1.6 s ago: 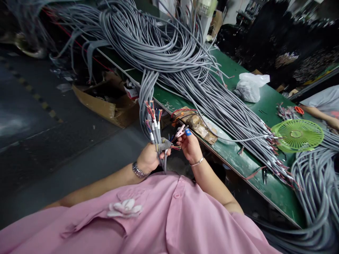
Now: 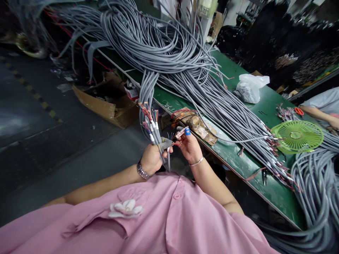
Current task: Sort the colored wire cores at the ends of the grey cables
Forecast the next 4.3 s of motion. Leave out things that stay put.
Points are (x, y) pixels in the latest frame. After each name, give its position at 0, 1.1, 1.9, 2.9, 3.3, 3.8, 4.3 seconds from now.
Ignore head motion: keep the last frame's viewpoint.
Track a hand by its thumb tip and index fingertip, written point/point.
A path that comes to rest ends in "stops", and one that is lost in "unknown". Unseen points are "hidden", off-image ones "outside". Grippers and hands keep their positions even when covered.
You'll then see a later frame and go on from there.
bundle of grey cables with colored wire ends: (157, 138) (160, 145) (161, 144) (159, 143) (156, 142) (159, 138) (161, 140)
left hand: (170, 143)/(169, 146) (172, 154)/(171, 157) (173, 153)/(172, 157) (172, 153)/(171, 158) (169, 151)/(169, 154) (171, 147)/(172, 150) (173, 149)/(171, 154)
right hand: (186, 129)/(181, 132) (176, 148)/(178, 149) (174, 149)/(176, 150) (172, 146)/(174, 147) (176, 144)/(176, 147) (180, 138)/(176, 141) (174, 144)/(176, 146)

